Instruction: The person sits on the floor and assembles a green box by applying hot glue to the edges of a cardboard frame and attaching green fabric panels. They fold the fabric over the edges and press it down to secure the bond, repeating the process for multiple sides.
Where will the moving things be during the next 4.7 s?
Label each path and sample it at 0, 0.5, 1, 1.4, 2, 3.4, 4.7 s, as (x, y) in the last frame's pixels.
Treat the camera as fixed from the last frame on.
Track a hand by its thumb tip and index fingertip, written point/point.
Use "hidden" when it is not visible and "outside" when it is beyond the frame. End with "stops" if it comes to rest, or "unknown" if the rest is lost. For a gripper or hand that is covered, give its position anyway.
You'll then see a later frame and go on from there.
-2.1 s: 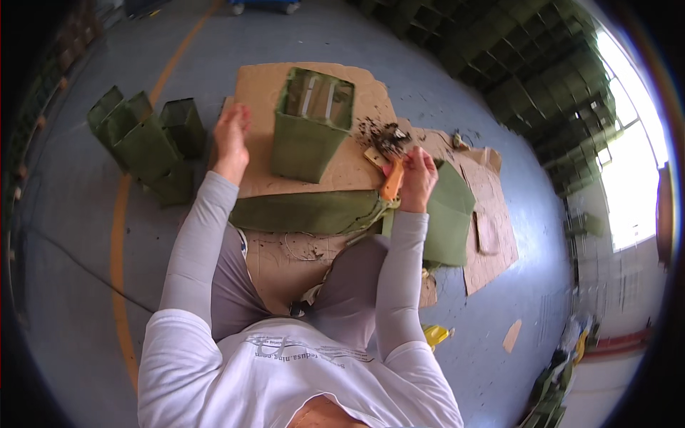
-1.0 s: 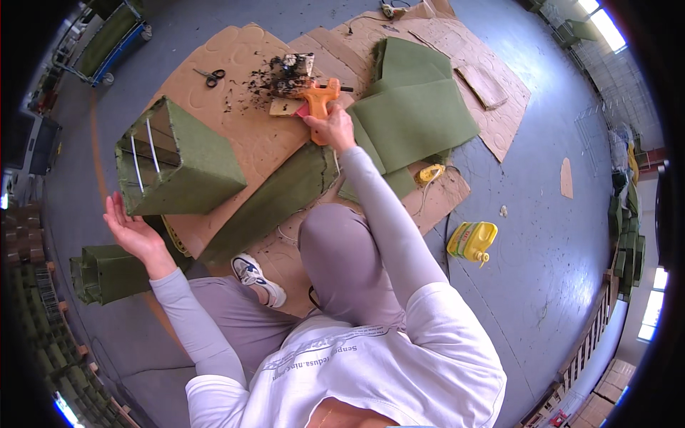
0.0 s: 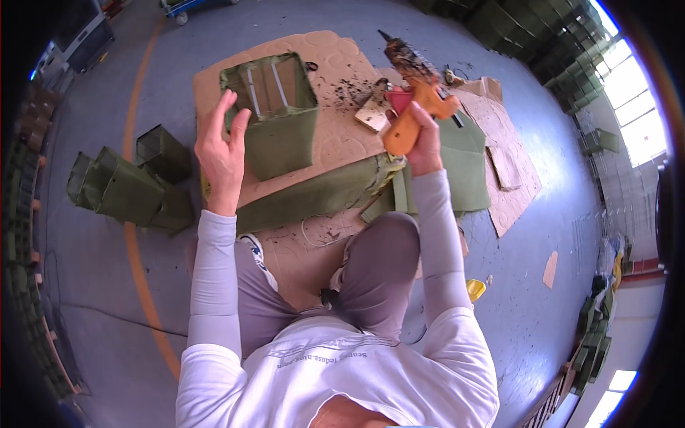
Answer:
orange hot glue gun: (422, 90) (377, 167) (353, 218) (354, 221) (357, 220) (375, 206) (385, 193)
green fabric-covered box frame: (273, 116) (272, 118) (270, 127) stops
left hand: (247, 111)/(229, 91) (229, 85)/(230, 73) (221, 104)/(226, 91) stops
right hand: (412, 103)/(405, 92) (363, 204)/(358, 173) (331, 261)/(329, 234) (334, 262)/(330, 237) (337, 261)/(334, 237) (352, 241)/(355, 221) (360, 221)/(366, 206)

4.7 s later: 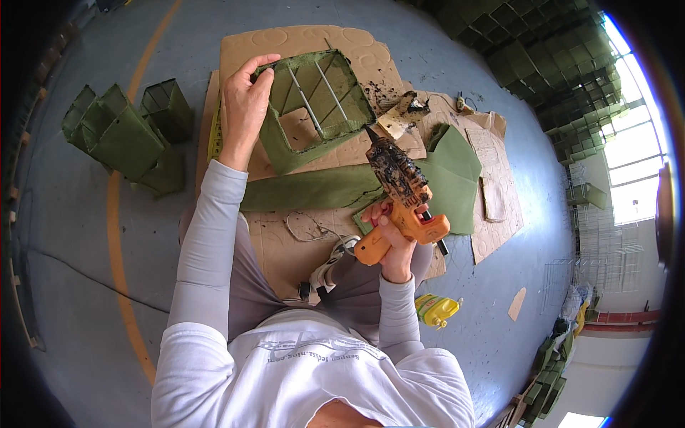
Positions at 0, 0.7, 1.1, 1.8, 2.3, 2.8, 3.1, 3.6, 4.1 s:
orange hot glue gun: (406, 199) (386, 209) (376, 213) (358, 220) (370, 217) (370, 219) (355, 221) (368, 221) (371, 217)
right hand: (381, 219)/(388, 207) (362, 235)/(368, 222) (354, 241)/(358, 228) (338, 249)/(345, 241) (348, 245)/(353, 234) (349, 247)/(353, 236) (335, 251)/(340, 243) (346, 248)/(351, 235) (348, 244)/(352, 232)

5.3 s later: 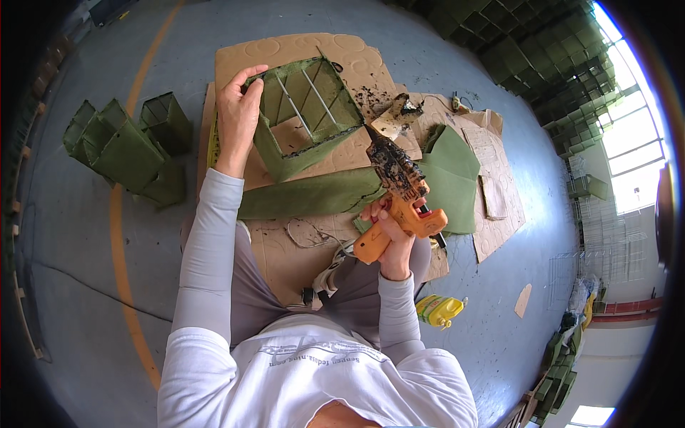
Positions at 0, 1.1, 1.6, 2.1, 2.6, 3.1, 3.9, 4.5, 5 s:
orange hot glue gun: (402, 195) (406, 138) (411, 146) stops
square green fabric panel: hidden (374, 225) (374, 225) (374, 225) (370, 231) (378, 231) (437, 207) (415, 176) (317, 101)
left hand: (260, 81)/(267, 69) (245, 66)/(250, 55) (195, 60)/(195, 54) (167, 96)/(168, 91) (164, 102)/(171, 97) (158, 101)/(164, 96) (350, 183)/(352, 178) (389, 165)/(394, 160) (271, 101)/(273, 107)
right hand: (382, 213)/(385, 200) (390, 133)/(389, 149) (430, 251)/(430, 253) (379, 248)/(387, 248) (375, 244)/(385, 244) (379, 241)/(381, 240) (452, 217)/(449, 221) (453, 214)/(442, 205) (389, 110)/(387, 122)

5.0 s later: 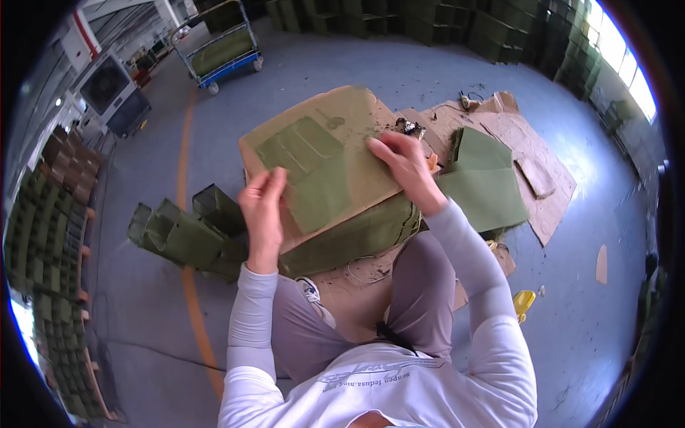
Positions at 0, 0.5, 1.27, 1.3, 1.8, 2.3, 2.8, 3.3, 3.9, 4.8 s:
square green fabric panel: (321, 158) (299, 143) (309, 152) stops
left hand: (281, 171)/(285, 175) (265, 147)/(262, 148) (272, 155)/(260, 151) (272, 155)/(259, 152) (272, 158)/(262, 153) stops
right hand: (371, 143)/(378, 153) (332, 119)/(337, 127) (337, 122)/(341, 132) (337, 122)/(341, 132) (337, 124)/(342, 134) (337, 125)/(343, 135) (340, 123)/(343, 135) (331, 113)/(335, 126) (333, 113)/(334, 124) (335, 121)/(338, 127)

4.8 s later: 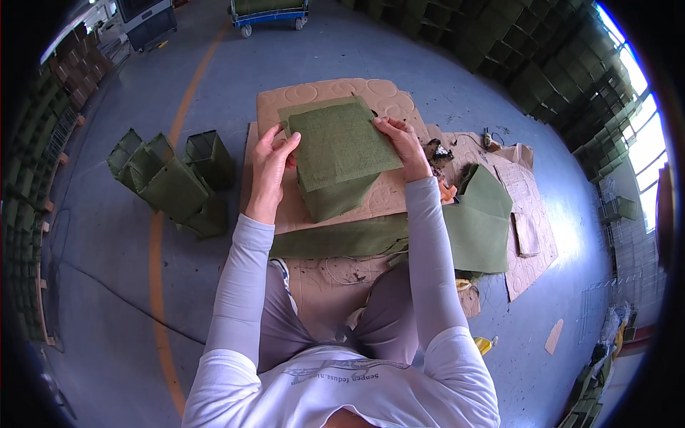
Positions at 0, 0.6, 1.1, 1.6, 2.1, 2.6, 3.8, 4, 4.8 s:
left hand: (300, 134)/(290, 123) (305, 149)/(289, 112) (319, 188)/(323, 167) (293, 139)/(292, 124) (275, 135)/(282, 135) (280, 113)/(275, 109) (285, 131)/(280, 120) (285, 132)/(278, 120) (291, 136)/(280, 122)
right hand: (376, 118)/(377, 125) (407, 123)/(404, 110) (353, 203)/(354, 158) (390, 194)/(398, 175) (385, 166)/(366, 158) (395, 153)/(380, 172) (385, 162)/(377, 174) (385, 162)/(377, 173) (391, 159)/(383, 175)

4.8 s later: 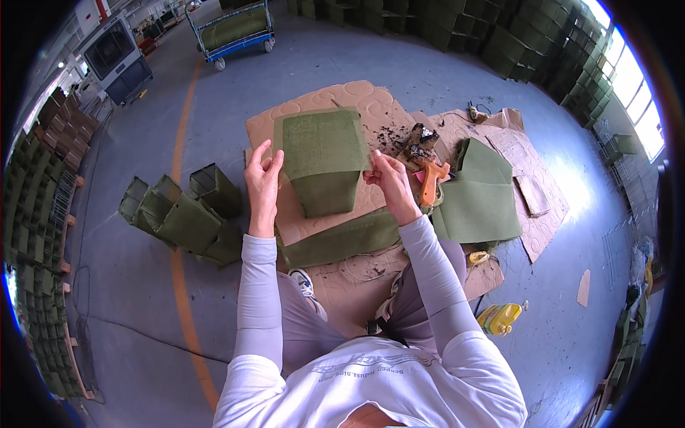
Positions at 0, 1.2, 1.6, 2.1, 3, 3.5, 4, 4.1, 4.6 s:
orange hot glue gun: (430, 173) (430, 173) (430, 173) (430, 173) (430, 173) (430, 167) (436, 142) (437, 139) (406, 148)
right hand: (376, 151)/(373, 167) (363, 156)/(355, 164) (377, 149)/(372, 133) (386, 149)/(375, 130) (400, 130)/(393, 129) (418, 179)/(436, 168) (422, 160)/(450, 154) (426, 158)/(455, 149) (410, 180)/(438, 139)

